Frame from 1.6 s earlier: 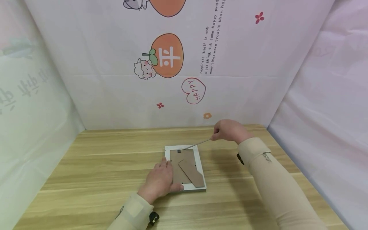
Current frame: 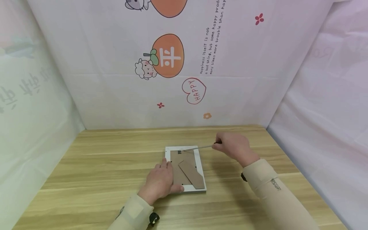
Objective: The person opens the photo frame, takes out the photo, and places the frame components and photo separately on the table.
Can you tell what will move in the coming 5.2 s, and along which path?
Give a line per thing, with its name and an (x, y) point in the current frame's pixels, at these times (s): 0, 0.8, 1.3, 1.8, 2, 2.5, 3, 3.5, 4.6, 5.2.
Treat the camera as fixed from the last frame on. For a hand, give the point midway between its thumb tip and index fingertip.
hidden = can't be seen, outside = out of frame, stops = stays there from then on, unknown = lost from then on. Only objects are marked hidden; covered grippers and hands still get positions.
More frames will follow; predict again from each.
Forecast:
black-handled screwdriver: (210, 146) (210, 140) (209, 139) (210, 140) (211, 140) (210, 142) (210, 140) (209, 138) (212, 150) (213, 149)
right hand: (220, 147) (220, 141) (219, 138) (220, 140) (222, 141) (220, 143) (219, 141) (219, 138) (224, 153) (224, 153)

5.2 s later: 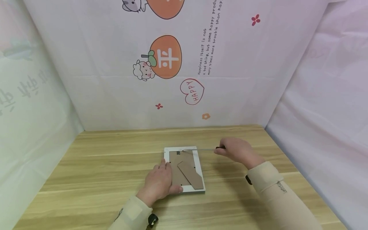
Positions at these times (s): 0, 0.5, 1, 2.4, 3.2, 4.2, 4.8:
right hand: (223, 153) (222, 154) (219, 154) (219, 157) (219, 158) stops

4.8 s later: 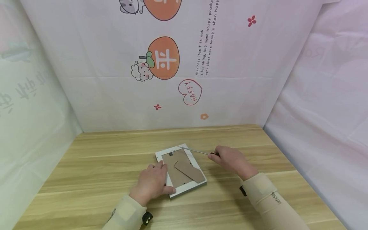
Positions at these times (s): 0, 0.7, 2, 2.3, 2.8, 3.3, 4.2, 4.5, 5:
left hand: (174, 179) (175, 179) (171, 174) (170, 172) (170, 175) (171, 180) (172, 184) (171, 182) (168, 171)

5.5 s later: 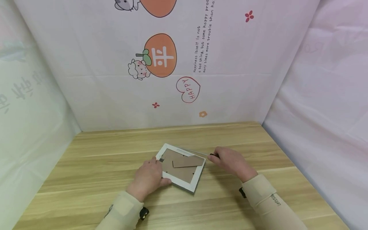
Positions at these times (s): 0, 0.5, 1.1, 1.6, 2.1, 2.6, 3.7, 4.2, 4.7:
black-handled screwdriver: (206, 155) (206, 155) (206, 155) (206, 154) (206, 154) (205, 154) (207, 153) (206, 155) (206, 163)
left hand: (168, 173) (168, 179) (169, 181) (170, 179) (169, 168) (171, 170) stops

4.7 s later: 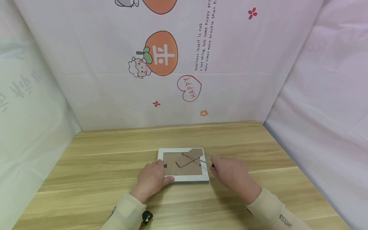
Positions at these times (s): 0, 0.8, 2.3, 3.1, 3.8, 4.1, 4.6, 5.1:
black-handled screwdriver: (207, 163) (210, 147) (209, 153) (209, 144) (212, 144) (211, 147) (207, 145) (204, 140)
right hand: (219, 167) (218, 149) (219, 157) (217, 143) (221, 146) (219, 150) (217, 147) (214, 140)

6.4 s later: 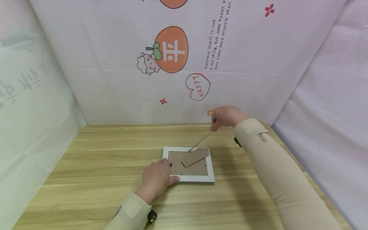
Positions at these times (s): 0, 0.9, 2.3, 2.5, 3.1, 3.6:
black-handled screwdriver: (208, 134) (212, 140) (213, 137) (214, 138) (218, 140) (218, 141)
right hand: (217, 131) (221, 140) (222, 136) (223, 138) (230, 143) (231, 147)

